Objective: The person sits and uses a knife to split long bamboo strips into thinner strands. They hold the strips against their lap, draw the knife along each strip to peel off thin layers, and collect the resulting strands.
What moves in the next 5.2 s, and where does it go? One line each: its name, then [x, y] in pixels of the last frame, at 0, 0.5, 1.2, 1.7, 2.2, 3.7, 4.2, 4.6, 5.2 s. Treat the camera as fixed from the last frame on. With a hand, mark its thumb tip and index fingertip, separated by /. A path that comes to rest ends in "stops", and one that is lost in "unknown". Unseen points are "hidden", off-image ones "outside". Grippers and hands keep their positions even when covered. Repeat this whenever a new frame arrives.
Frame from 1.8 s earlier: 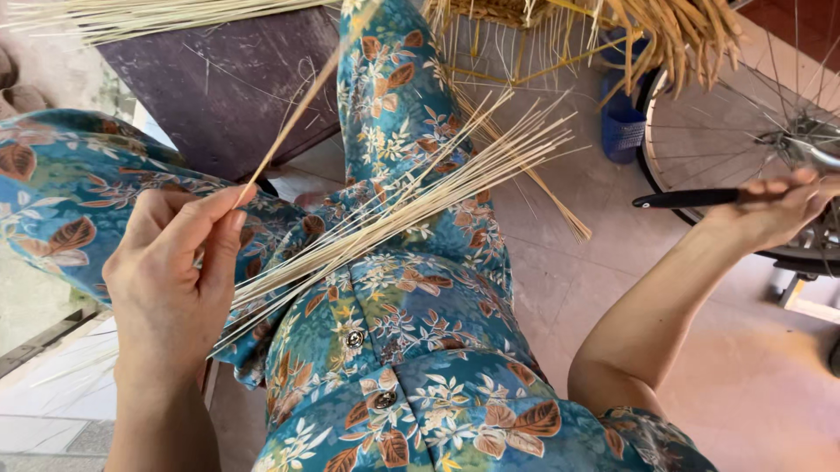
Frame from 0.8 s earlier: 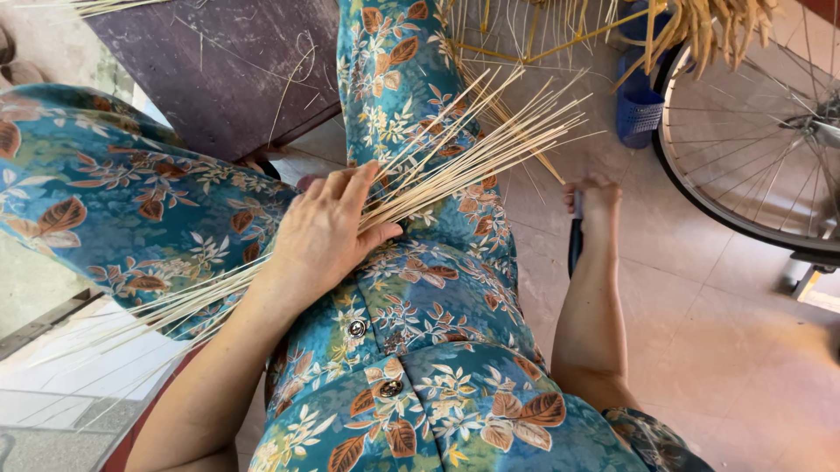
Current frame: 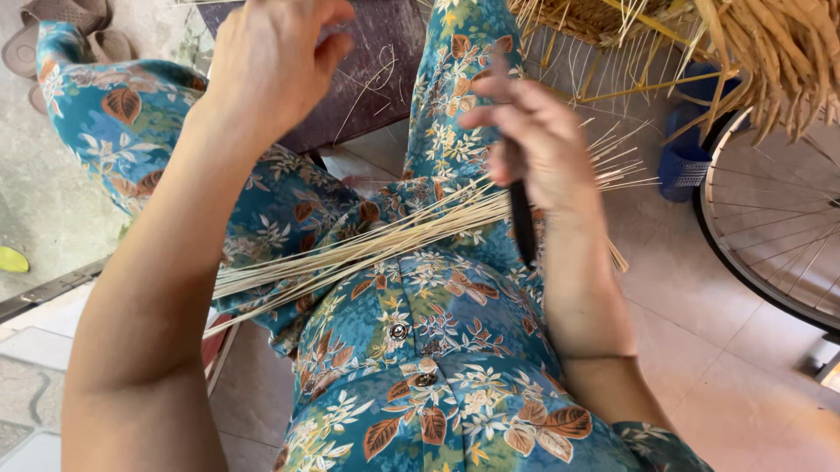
black-handled knife: [514, 170] [447, 155] [448, 151] [451, 161] [459, 162] [663, 125] [564, 141] [570, 139] [572, 134]
thin bamboo strip: hidden hidden hidden outside [314, 58] [329, 152] [402, 115] [409, 132] [406, 135]
left hand: [342, 47]/[341, 17] [350, 0]/outside outside outside [310, 60]/[305, 54] [246, 196]/[248, 186] [249, 206]/[248, 199] [250, 222]/[255, 214] [250, 226]/[255, 220]
right hand: [505, 102]/[487, 81] [418, 108]/[398, 101] [418, 104]/[398, 96] [419, 108]/[405, 99] [431, 110]/[411, 93] [714, 53]/[723, 30] [591, 94]/[556, 39] [627, 60]/[570, 3] [633, 68]/outside

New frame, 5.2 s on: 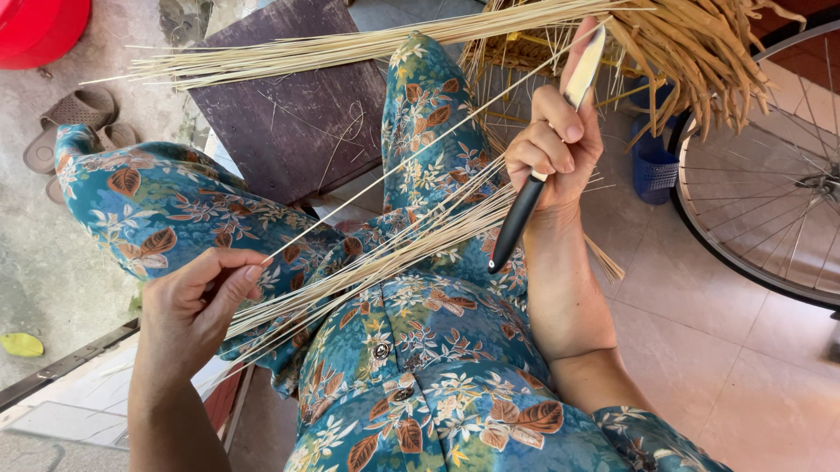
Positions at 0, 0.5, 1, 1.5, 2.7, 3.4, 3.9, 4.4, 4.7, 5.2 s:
black-handled knife: [546, 157] [616, 154] [444, 212] [570, 142] [445, 208] [428, 215] [522, 154] [509, 178] [414, 214] [543, 155]
thin bamboo strip: [394, 170] [356, 143] [397, 155] [383, 180] [388, 144] [393, 154] [413, 149] [344, 149] [407, 148] [413, 161]
left hand: [254, 266]/[258, 260] [242, 246]/[247, 240] [306, 226]/[303, 220] [260, 248]/[257, 237] [364, 182]/[369, 163] [336, 205]/[338, 195] [295, 234]/[300, 220] [284, 225]/[294, 215] [335, 222]/[338, 210] [298, 236]/[304, 226]
right hand: [591, 96]/[588, 25] [703, 75]/[717, 34] [415, 170]/[405, 124] [593, 78]/[593, 55] [425, 170]/[414, 124] [404, 177]/[391, 142] [521, 98]/[514, 77] [499, 132]/[494, 89] [388, 190]/[373, 157] [546, 98]/[541, 80]

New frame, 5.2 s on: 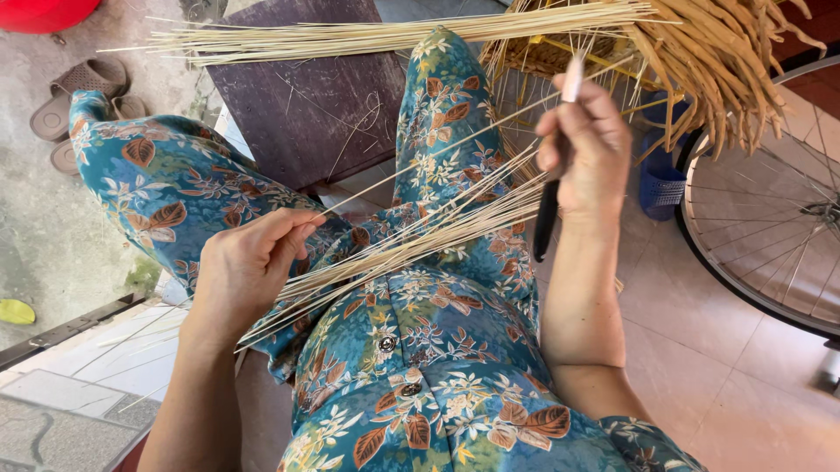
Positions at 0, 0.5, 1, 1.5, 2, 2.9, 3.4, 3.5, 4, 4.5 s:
black-handled knife: [556, 160] [492, 202] [488, 180] [621, 159] [463, 209] [576, 170] [461, 198] [461, 200] [462, 194] [458, 192]
thin bamboo strip: [427, 159] [389, 149] [421, 154] [346, 173] [414, 170] [401, 233] hidden hidden hidden hidden
left hand: [308, 227]/[314, 217] [324, 219]/[338, 211] [321, 226]/[334, 218] [275, 233]/[290, 226] [334, 229]/[346, 220] [370, 246]/[368, 235] [358, 64]/[359, 53] [363, 52]/[366, 41] [364, 39]/[361, 41] [325, 16]/[326, 19]
right hand: [564, 103]/[560, 85] [477, 169]/[464, 123] [474, 133]/[463, 117] [648, 96]/[646, 80] [443, 169]/[431, 143] [587, 121]/[579, 106] [433, 159]/[418, 147] [434, 159]/[417, 147] [432, 154]/[414, 145] [427, 153]/[411, 149]

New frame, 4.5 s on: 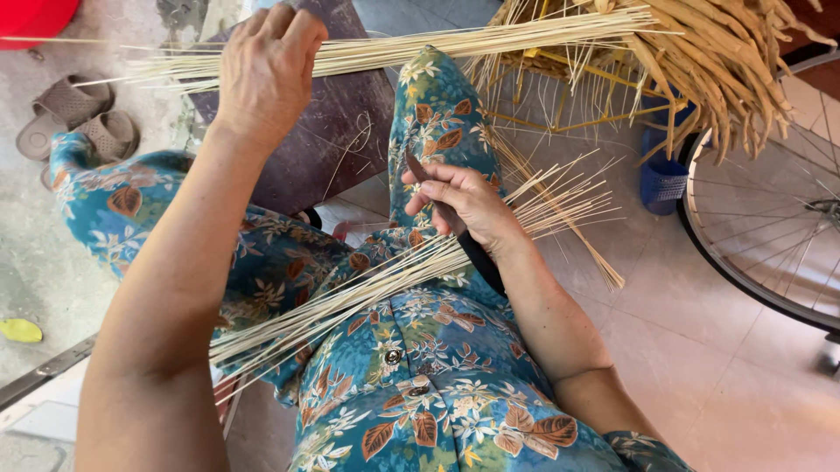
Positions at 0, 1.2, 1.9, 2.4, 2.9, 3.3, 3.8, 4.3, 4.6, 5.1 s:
black-handled knife: [451, 220] [506, 206] [470, 240] [465, 233] [560, 192] [501, 230] [434, 257] [582, 186] [521, 217] [427, 262]
thin bamboo strip: [249, 46] [402, 206] [363, 185] [404, 190] [401, 205] [372, 178] [398, 199] [393, 230] [345, 206] [398, 200]
left hand: [306, 41]/[307, 44] [303, 282]/[304, 271] [290, 262]/[294, 251] [308, 267]/[309, 255] [272, 286]/[274, 275] [291, 265]/[296, 255] [332, 271]/[333, 262] [264, 314]/[267, 302] [271, 296]/[280, 282] [333, 284]/[336, 274]
right hand: [419, 181]/[402, 176] [494, 154]/[484, 137] [453, 203]/[440, 157] [442, 191]/[432, 156] [572, 138]/[566, 113] [491, 191]/[479, 151] [405, 223]/[389, 194] [602, 122]/[598, 101] [514, 175]/[505, 135] [396, 235]/[379, 211]

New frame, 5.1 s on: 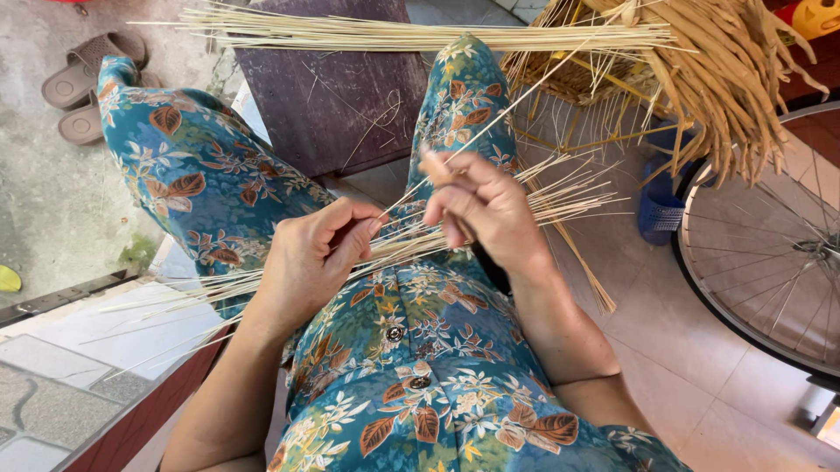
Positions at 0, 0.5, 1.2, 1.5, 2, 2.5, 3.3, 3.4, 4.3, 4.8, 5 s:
black-handled knife: [466, 223] [609, 173] [477, 222] [564, 189] [534, 212] [474, 221] [524, 218] [476, 236] [566, 178] [546, 203] [463, 234]
thin bamboo strip: [453, 156] [449, 177] [481, 150] [459, 163] [381, 112] [492, 131] [428, 130] [470, 125] [477, 151] [392, 111] [497, 125]
left hand: [375, 226]/[377, 219] [319, 235]/[324, 227] [381, 216]/[383, 205] [327, 218]/[330, 208] [303, 189]/[306, 181] [381, 206]/[382, 197] [348, 188]/[354, 181] [382, 191]/[384, 184] [351, 208]/[355, 196] [323, 177]/[328, 168] [400, 189]/[400, 181]
right hand: [442, 191]/[429, 167] [633, 119]/[638, 92] [458, 190]/[448, 160] [569, 142]/[564, 117] [525, 173]/[519, 128] [453, 182]/[444, 153] [520, 178]/[514, 137] [461, 205]/[450, 161] [576, 130]/[571, 107] [547, 159]/[540, 122] [445, 208]/[433, 168]

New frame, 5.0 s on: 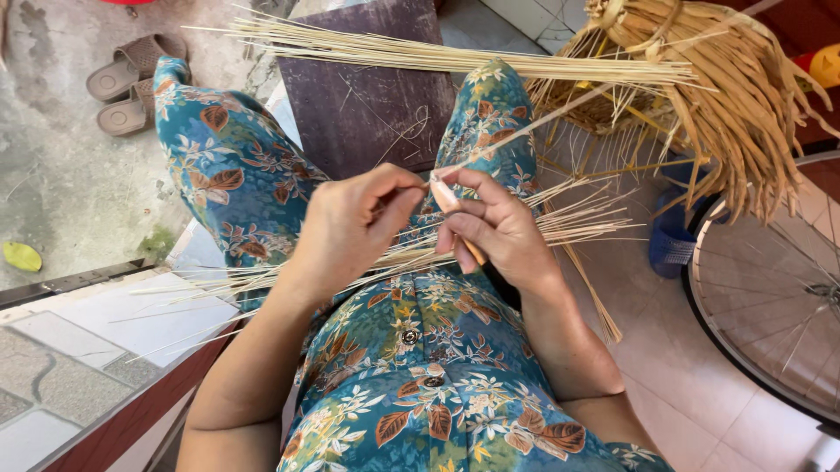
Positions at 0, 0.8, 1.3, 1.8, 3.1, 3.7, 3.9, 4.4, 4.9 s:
black-handled knife: [472, 241] [593, 203] [586, 217] [518, 215] [464, 248] [493, 227] [500, 230] [474, 236] [510, 211]
thin bamboo strip: [512, 136] [478, 167] [410, 122] [494, 160] [254, 122] [445, 153] [423, 162] [463, 172] [471, 172]
left hand: [414, 194]/[414, 187] [344, 210]/[347, 205] [325, 186]/[333, 181] [386, 206]/[388, 201] [254, 124]/[251, 121] [411, 185]/[422, 170] [384, 178]/[388, 157] [414, 199]/[414, 187] [409, 205]/[410, 195]
right hand: [456, 215]/[446, 175] [608, 153]/[609, 129] [587, 173]/[593, 128] [514, 174]/[509, 148] [444, 226]/[424, 186] [480, 187]/[477, 144] [488, 188]/[484, 147] [456, 200]/[451, 161] [501, 174]/[492, 151]

